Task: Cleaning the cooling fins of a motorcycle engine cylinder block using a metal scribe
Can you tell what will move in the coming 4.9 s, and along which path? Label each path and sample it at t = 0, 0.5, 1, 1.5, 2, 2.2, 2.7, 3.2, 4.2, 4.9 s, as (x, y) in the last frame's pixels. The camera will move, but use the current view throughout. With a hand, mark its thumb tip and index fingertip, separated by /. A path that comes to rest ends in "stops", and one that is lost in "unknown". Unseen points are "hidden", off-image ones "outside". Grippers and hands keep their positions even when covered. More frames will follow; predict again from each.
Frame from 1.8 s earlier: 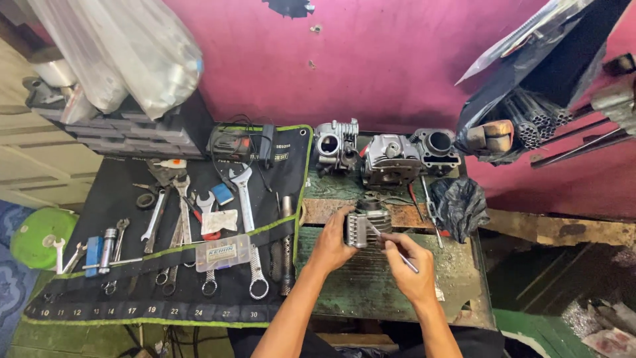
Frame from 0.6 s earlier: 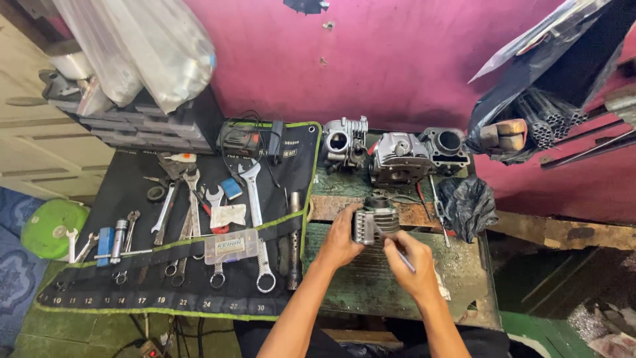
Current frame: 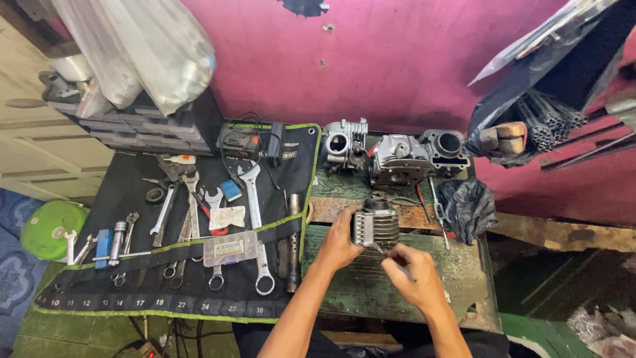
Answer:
right hand: (387, 262)/(392, 269) (396, 259)/(396, 264) (388, 253)/(383, 246) (381, 252)/(376, 248) (375, 267)/(373, 272) (380, 253)/(375, 246) (380, 253)/(377, 257) (381, 260)/(387, 269) (384, 253)/(383, 247) (382, 268)/(382, 269)

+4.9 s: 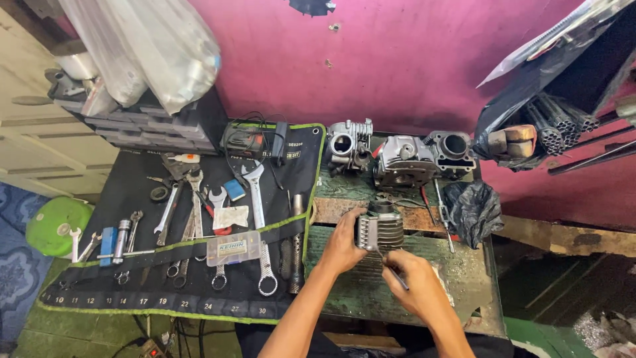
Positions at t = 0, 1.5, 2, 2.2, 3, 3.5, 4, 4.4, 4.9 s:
metal scribe: (393, 271) (399, 267) (397, 276) (400, 264) (405, 263) (400, 261) (402, 267) (398, 272) (419, 257)
right hand: (386, 271)/(387, 272) (387, 265)/(382, 251) (385, 275)/(382, 268) (389, 264)/(384, 253) (395, 263)/(389, 248) (389, 261)/(389, 254) (389, 265)/(392, 265) (388, 273)/(394, 275) (404, 256)/(410, 260)

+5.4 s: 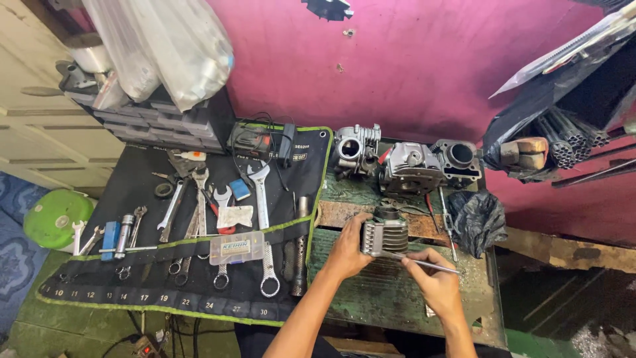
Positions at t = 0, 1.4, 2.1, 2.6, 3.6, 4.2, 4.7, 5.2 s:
metal scribe: (419, 263) (415, 270) (413, 269) (404, 277) (403, 276) (402, 276) (402, 276) (411, 276)
right hand: (406, 261)/(408, 263) (403, 267)/(407, 270) (398, 265)/(397, 266) (394, 273)/(390, 260) (391, 273)/(387, 258) (392, 273)/(393, 267) (394, 275)/(393, 274) (399, 271)/(401, 275)

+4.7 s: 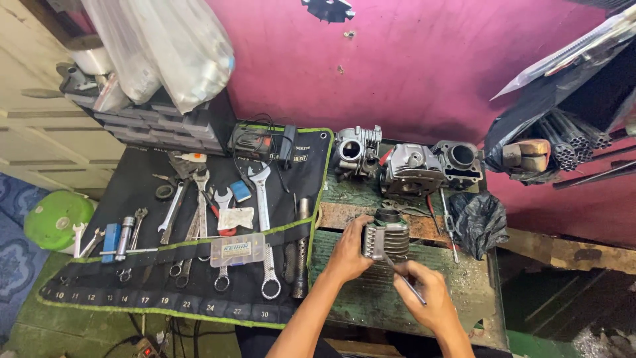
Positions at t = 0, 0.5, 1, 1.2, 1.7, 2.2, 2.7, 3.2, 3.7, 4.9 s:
metal scribe: (403, 278) (412, 278) (405, 276) (408, 280) (409, 271) (408, 281) (404, 270) (404, 268) (405, 266) (399, 262)
right hand: (396, 278)/(394, 277) (400, 274)/(403, 278) (394, 274)/(393, 268) (400, 279)/(408, 286) (400, 268)/(395, 267) (398, 278)/(404, 287) (391, 264)/(387, 263) (391, 264)/(391, 262) (394, 262)/(393, 258) (390, 255)/(387, 253)

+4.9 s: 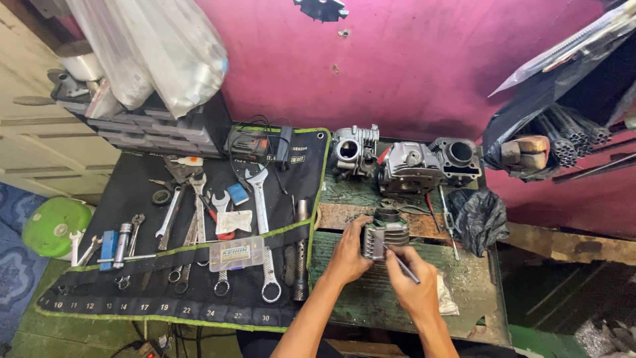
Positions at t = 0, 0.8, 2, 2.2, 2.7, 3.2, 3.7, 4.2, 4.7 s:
metal scribe: (399, 263) (403, 266) (398, 259) (399, 264) (400, 261) (393, 270) (388, 273) (385, 270) (386, 278)
right hand: (390, 256)/(387, 254) (389, 258)/(385, 256) (386, 253)/(383, 251) (386, 257)/(382, 253) (387, 255)/(384, 251) (385, 272)/(386, 262) (377, 270)/(377, 251) (375, 266)/(375, 249) (377, 274)/(374, 258)

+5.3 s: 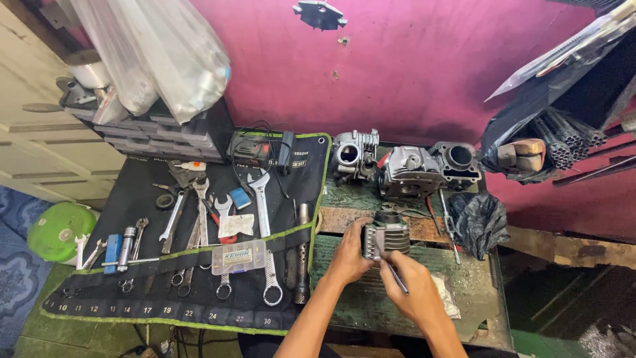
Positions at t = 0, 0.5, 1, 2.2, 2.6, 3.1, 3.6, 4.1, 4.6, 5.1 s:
metal scribe: (393, 271) (393, 278) (390, 282) (398, 277) (395, 276) (393, 291) (401, 276) (406, 275) (403, 268) (402, 279)
left hand: (381, 256)/(370, 222) (380, 255)/(370, 221) (379, 258)/(370, 220) (380, 259)/(370, 223) (374, 261)/(371, 225) stops
right hand: (382, 267)/(381, 263) (382, 272)/(379, 261) (380, 279)/(381, 282) (385, 273)/(391, 281) (384, 273)/(385, 262) (380, 289)/(382, 290) (390, 273)/(388, 272) (395, 270)/(396, 275) (393, 263)/(391, 264) (389, 275)/(384, 266)

